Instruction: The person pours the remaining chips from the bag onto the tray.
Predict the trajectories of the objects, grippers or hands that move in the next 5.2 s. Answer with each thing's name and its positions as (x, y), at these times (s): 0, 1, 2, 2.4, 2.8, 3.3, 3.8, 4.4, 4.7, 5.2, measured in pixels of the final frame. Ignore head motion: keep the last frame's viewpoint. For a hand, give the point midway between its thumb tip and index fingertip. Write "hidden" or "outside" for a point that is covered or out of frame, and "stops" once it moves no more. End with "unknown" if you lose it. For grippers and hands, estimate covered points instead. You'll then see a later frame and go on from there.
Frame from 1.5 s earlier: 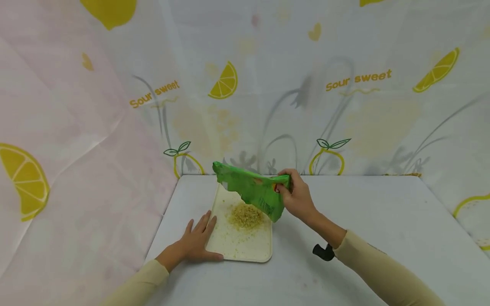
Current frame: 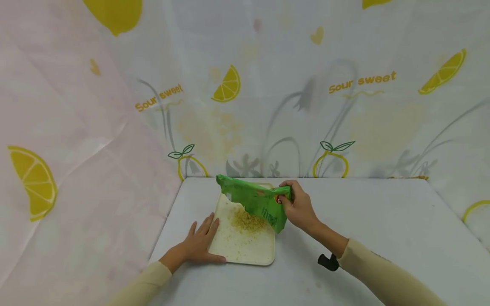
green chip bag: (256, 200) (264, 187) (262, 188) (260, 196) (257, 200) (257, 198) (257, 197) (259, 201) (261, 191) (260, 194)
right hand: (276, 191) (280, 186) (281, 186) (280, 188) (275, 191) (275, 188) (277, 187) (278, 194) (281, 190) (281, 183)

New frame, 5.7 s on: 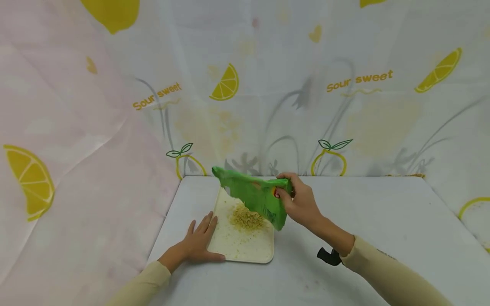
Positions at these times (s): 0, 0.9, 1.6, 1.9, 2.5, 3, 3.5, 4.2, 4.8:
green chip bag: (255, 194) (255, 204) (258, 197) (254, 198) (255, 196) (255, 198) (252, 200) (255, 201) (257, 197)
right hand: (272, 185) (273, 195) (275, 186) stops

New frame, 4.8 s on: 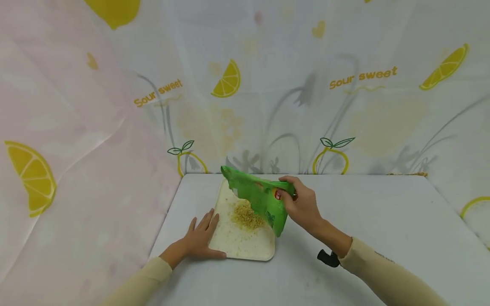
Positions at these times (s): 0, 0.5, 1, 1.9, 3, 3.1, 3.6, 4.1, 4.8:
green chip bag: (259, 195) (258, 198) (264, 182) (258, 197) (257, 197) (254, 198) (258, 193) (253, 195) (250, 200)
right hand: (274, 185) (279, 184) (281, 180) (276, 188) (268, 186) (267, 186) (271, 185) (272, 184) (266, 192)

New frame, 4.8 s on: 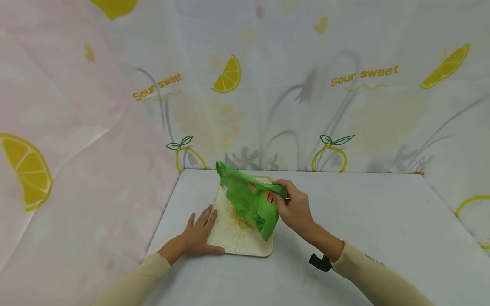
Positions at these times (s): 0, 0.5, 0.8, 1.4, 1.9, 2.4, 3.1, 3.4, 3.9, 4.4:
green chip bag: (250, 197) (254, 197) (254, 194) (256, 189) (253, 198) (259, 199) (322, 192) (306, 213) (317, 200) hidden
right hand: (267, 189) (268, 189) (271, 186) (275, 184) (273, 196) (290, 216) (324, 223) (324, 228) (323, 216) unknown

